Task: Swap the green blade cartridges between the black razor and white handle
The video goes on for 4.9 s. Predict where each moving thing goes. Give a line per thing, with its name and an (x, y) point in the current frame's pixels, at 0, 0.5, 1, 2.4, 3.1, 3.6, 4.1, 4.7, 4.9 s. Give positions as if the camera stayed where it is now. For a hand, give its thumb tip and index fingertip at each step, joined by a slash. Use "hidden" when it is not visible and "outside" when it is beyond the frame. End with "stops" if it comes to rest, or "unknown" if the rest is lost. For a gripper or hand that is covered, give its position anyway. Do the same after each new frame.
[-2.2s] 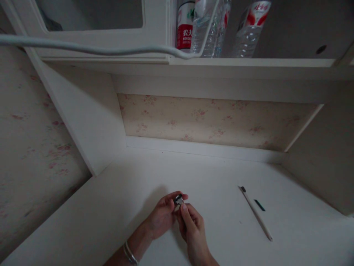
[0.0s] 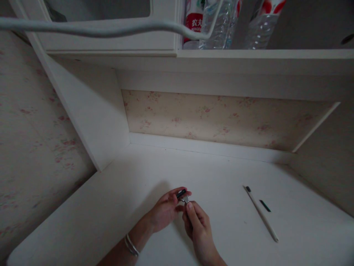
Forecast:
green blade cartridge: (181, 194) (182, 195) (182, 195) (179, 196) (179, 197) (178, 197) (179, 201) stops
left hand: (176, 197)/(184, 189) (178, 199)/(185, 190) (177, 199)/(184, 190) (177, 203)/(184, 191) (176, 204)/(186, 196) (175, 203)/(183, 193) (176, 207)/(185, 199) (179, 210)/(187, 203) (177, 207)/(187, 199)
right hand: (188, 203)/(184, 216) (186, 203)/(181, 215) (186, 203)/(180, 213) (185, 203)/(178, 210) (184, 202)/(181, 215) (185, 202)/(182, 215) (186, 202)/(187, 219) (187, 202)/(185, 219) (188, 202)/(184, 217)

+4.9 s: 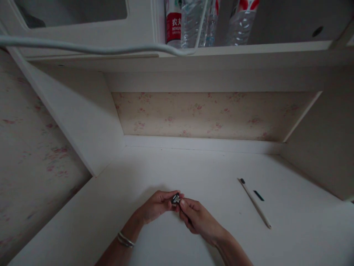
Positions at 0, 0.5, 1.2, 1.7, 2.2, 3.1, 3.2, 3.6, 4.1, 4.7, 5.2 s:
black razor handle: (181, 207) (185, 213) (184, 211) (184, 210) (185, 210) (186, 211) (186, 212) (188, 210) (184, 213) stops
left hand: (173, 204)/(183, 197) (170, 200)/(180, 191) (171, 200)/(179, 189) (172, 201)/(179, 190) (174, 199)/(180, 191) (174, 201)/(181, 194) (174, 201)/(181, 194) (170, 197)/(178, 188) (170, 195)/(179, 192) (171, 197)/(179, 192) (171, 199)/(180, 192)

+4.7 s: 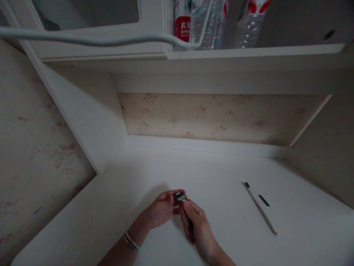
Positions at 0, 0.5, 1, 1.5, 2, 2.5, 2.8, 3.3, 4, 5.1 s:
black razor handle: (187, 215) (187, 216) (187, 215) (187, 217) (186, 217) (185, 216) (187, 214) (187, 214) (183, 215) (216, 191)
green blade cartridge: (179, 195) (179, 196) (179, 197) (176, 200) (176, 201) (176, 197) (177, 195) (178, 194) (176, 193) (216, 175)
left hand: (174, 197)/(183, 193) (174, 200)/(183, 194) (174, 202)/(183, 194) (173, 206)/(183, 199) (177, 209)/(183, 201) (174, 203)/(183, 196) (174, 201)/(180, 192) (177, 196)/(179, 190) (181, 196)/(182, 193) (182, 201)/(182, 204)
right hand: (184, 201)/(183, 216) (184, 200)/(183, 215) (183, 201)/(184, 216) (182, 202)/(182, 217) (181, 204)/(181, 218) (183, 201)/(182, 219) (180, 204)/(178, 212) (183, 198)/(180, 211) (181, 199)/(176, 203) (215, 181)/(212, 181)

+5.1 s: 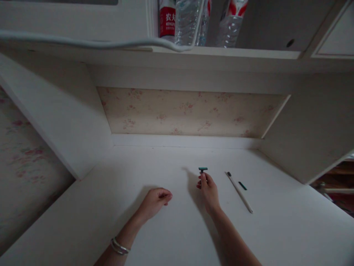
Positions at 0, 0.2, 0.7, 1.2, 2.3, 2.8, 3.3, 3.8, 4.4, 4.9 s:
black razor handle: (204, 183) (209, 182) (229, 180) (229, 184) (229, 189) stops
green blade cartridge: (203, 168) (209, 167) (223, 171) (223, 174) stops
left hand: (172, 196)/(172, 199) (172, 197)/(173, 201) (173, 195)/(173, 199) (173, 196)/(173, 199) (175, 195)/(172, 207) (177, 198)/(173, 210) (177, 201)/(176, 209) stops
right hand: (203, 174)/(199, 174) (207, 174)/(204, 173) (226, 180)/(226, 178) (227, 183)/(227, 183) (175, 209)/(171, 208) (177, 209)/(174, 213) (176, 210)/(178, 217) stops

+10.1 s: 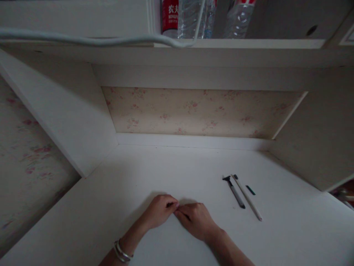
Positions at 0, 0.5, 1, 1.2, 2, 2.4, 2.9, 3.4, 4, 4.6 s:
black razor handle: (235, 194) (235, 194) (235, 194) (235, 194) (235, 194) (235, 194) (235, 194) (235, 194) (225, 183) (192, 196)
green blade cartridge: (226, 178) (226, 178) (226, 178) (226, 178) (226, 178) (226, 178) (226, 178) (226, 178) (219, 175) (180, 187)
left hand: (178, 203)/(179, 212) (178, 203)/(178, 212) (178, 203)/(177, 213) (178, 204)/(178, 213) (178, 203)/(178, 213) (178, 203)/(178, 213) (178, 204)/(178, 213) (179, 204)/(177, 213) (179, 204)/(177, 213) (176, 196)/(176, 184)
right hand: (179, 211)/(181, 220) (179, 211)/(182, 220) (179, 211)/(182, 220) (178, 211)/(182, 220) (179, 211)/(182, 220) (179, 211)/(181, 220) (179, 212)/(181, 220) (215, 181)/(215, 179) (227, 186)/(225, 181) (190, 195)/(185, 189)

